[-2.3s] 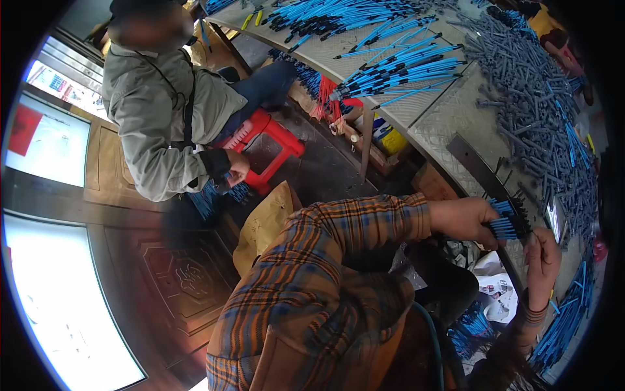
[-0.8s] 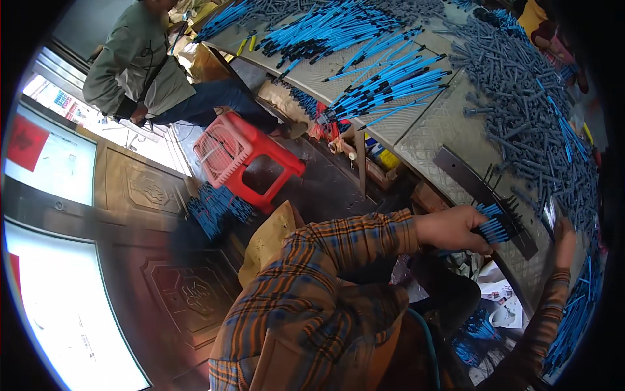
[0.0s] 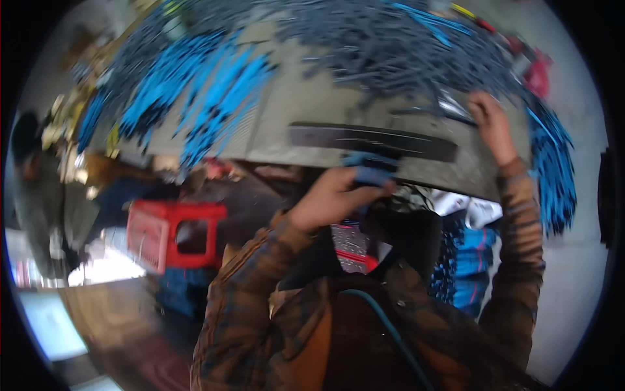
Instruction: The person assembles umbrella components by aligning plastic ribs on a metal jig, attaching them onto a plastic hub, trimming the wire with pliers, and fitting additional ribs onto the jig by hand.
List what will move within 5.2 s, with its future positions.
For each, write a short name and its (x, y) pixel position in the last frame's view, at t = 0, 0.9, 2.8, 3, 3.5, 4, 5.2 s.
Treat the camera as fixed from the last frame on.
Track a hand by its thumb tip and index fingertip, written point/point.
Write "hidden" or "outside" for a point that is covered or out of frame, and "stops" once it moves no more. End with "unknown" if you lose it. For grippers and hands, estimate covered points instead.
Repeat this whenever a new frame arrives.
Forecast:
bundle of blue and black umbrella ribs: (371, 169) (377, 171) (374, 168) (373, 168) (370, 164) (363, 165) (385, 172)
thin metal wire: hidden (389, 147) (380, 146) (377, 146) (376, 143) (375, 142) hidden
left hand: (380, 194)/(390, 188) (385, 195)/(397, 187) (385, 196)/(398, 190) (384, 195)/(397, 189) (381, 194)/(394, 188) (376, 194)/(390, 186) (390, 202)/(400, 196)
right hand: (474, 106)/(472, 99) (436, 144)/(427, 129) (404, 126)/(398, 117) (403, 125)/(397, 118) (388, 119)/(386, 115) (375, 114)/(369, 111) (390, 121)/(389, 115)

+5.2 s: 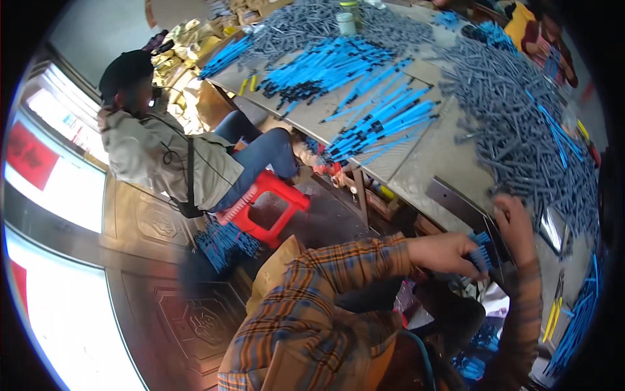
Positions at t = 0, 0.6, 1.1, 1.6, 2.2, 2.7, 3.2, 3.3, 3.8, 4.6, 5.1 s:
bundle of blue and black umbrella ribs: (482, 253) (485, 247) (428, 331) (398, 308) (435, 324) (447, 317) (451, 313) (450, 312) (435, 308) (412, 308) (402, 299)
black cable: hidden hidden hidden hidden hidden (139, 237) (139, 237) (139, 237) (139, 237) (168, 156) (209, 186)
left hand: (474, 279)/(482, 277) (477, 277)/(486, 277) (408, 351)/(419, 350) (382, 338)/(384, 332) (417, 350)/(429, 348) (438, 334)/(447, 327) (446, 329)/(450, 323) (447, 327)/(453, 320) (270, 233)/(230, 216) (168, 152)/(141, 157) (238, 187)/(242, 186)
right hand: (500, 212)/(501, 207) (507, 245)/(500, 224) (462, 320)/(459, 315) (403, 325)/(402, 307) (403, 323)/(405, 302) (410, 313)/(419, 295) (421, 312)/(426, 300) (425, 310)/(429, 298) (439, 297)/(432, 297) (414, 298)/(407, 300) (401, 286)/(396, 293)

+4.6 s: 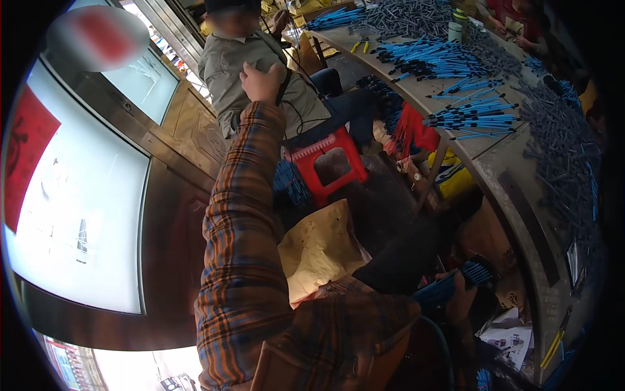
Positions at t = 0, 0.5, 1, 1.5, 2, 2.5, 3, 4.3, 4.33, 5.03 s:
bundle of blue and black umbrella ribs: (454, 283) (450, 270) (441, 259) (439, 259) (441, 260) (444, 262) (444, 261) (448, 255) stops
black cable: (285, 66) (310, 109) (183, 156) (151, 137) (207, 151) (219, 154) (193, 113) (226, 120) (227, 120) (246, 137)
left hand: (279, 66)/(247, 62) (332, 124)/(334, 125) (183, 174)/(194, 175) (145, 150)/(146, 154) (220, 172)/(233, 185) (229, 171)/(237, 178) (196, 125)/(200, 128) (264, 139)/(262, 142) (266, 139)/(263, 142) (231, 141)/(232, 140)
right hand: (460, 272)/(450, 276) (453, 256)/(444, 265) (440, 247)/(437, 252) (441, 246)/(434, 255) (445, 247)/(439, 252) (447, 251)/(442, 255) (444, 251)/(441, 255) stops

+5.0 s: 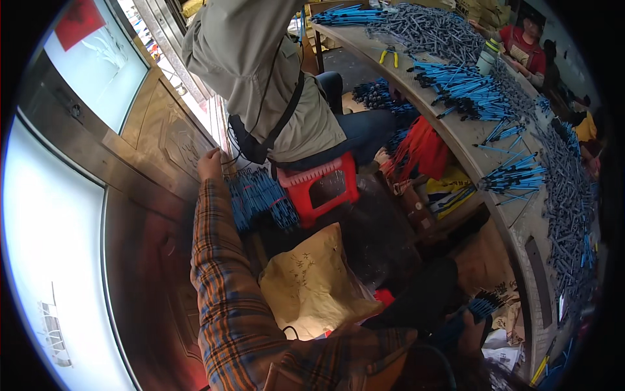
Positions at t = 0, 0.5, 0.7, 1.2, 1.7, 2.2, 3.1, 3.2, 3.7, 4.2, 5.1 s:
bundle of blue and black umbrella ribs: (473, 315) (473, 322) (477, 335) (494, 334) (489, 332) (481, 327) (478, 330) (478, 330) (484, 326) (482, 326) (475, 330)
thin metal wire: hidden hidden hidden (504, 320) (497, 316) (501, 315) (491, 320) (491, 319) (499, 310) (498, 308) (492, 315)
gray plastic hub: hidden hidden hidden hidden hidden hidden hidden (555, 215) (510, 293) (508, 302) (506, 308)
black cable: (236, 154) (223, 137) hidden hidden hidden hidden hidden hidden hidden hidden hidden
left hand: (212, 152)/(211, 151) (340, 214)/(343, 213) (442, 286)/(444, 281) (503, 326)/(505, 318) (506, 313)/(507, 310) (504, 304)/(506, 302) (545, 222)/(545, 214) (552, 220)/(552, 214) (517, 285)/(516, 285) (514, 296)/(513, 296) (500, 314)/(511, 306)
right hand: (467, 309)/(465, 308) (470, 319)/(465, 317) (471, 329)/(469, 324) (486, 330)/(481, 327) (480, 324)/(475, 322) (479, 322)/(474, 318) (477, 326)/(475, 323) (477, 327)/(474, 324) (482, 322)/(477, 320) (480, 322)/(475, 318) (473, 325)/(469, 323)

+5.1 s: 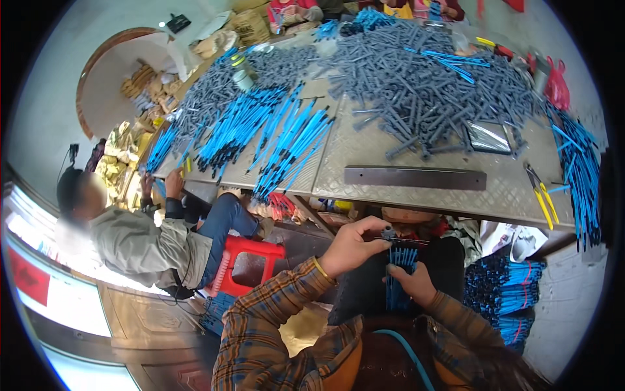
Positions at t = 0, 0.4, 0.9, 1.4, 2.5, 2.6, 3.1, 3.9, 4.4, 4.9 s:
thin metal wire: (406, 240) (401, 229) (398, 236) (404, 242) (429, 237) (425, 235) (404, 225) (407, 224) (409, 224) (402, 226)
gray plastic hub: (388, 235) (380, 227) (383, 230) (388, 240) (404, 235) (408, 235) (390, 232) (382, 228) (392, 223) (397, 228)
left hand: (386, 246)/(391, 228) (377, 243)/(385, 222) (384, 243)/(387, 221) (386, 251)/(397, 230) (407, 245)/(400, 234) (409, 245)/(404, 232) (389, 245)/(397, 230) (386, 239)/(397, 225) (399, 234)/(400, 222) (402, 239)/(405, 217)
right hand: (390, 269)/(388, 269) (385, 260)/(382, 260) (389, 260)/(383, 267) (391, 262)/(385, 273) (409, 258)/(406, 258) (411, 259)/(409, 256) (399, 256)/(391, 254) (395, 257)/(388, 262) (407, 254)/(403, 250) (410, 256)/(402, 257)

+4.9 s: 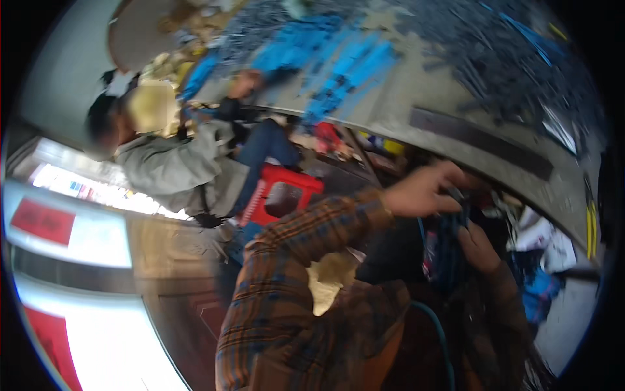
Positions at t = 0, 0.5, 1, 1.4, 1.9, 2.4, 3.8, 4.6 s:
bundle of blue and black umbrella ribs: (447, 244) (444, 236) (443, 230) (444, 231) (443, 228) (445, 230) (448, 233) (444, 245)
thin metal wire: (457, 191) (449, 191) (451, 180) (449, 179) (452, 179) (454, 180) (457, 184) hidden
gray plastic hub: (453, 194) (441, 189) (441, 178) (439, 178) (444, 177) (444, 178) (447, 182) (442, 192)
left hand: (456, 207)/(463, 183) (441, 196)/(450, 188) (442, 183)/(447, 176) (442, 184)/(446, 175) (446, 183)/(451, 177) (447, 184)/(450, 175) (449, 189)/(454, 179) (454, 203)/(453, 192)
right hand: (457, 228)/(448, 225) (446, 226)/(444, 231) (447, 215)/(445, 217) (444, 213)/(437, 223) (445, 215)/(442, 224) (446, 217)/(449, 223) (450, 220)/(442, 222) (437, 230)/(443, 224)

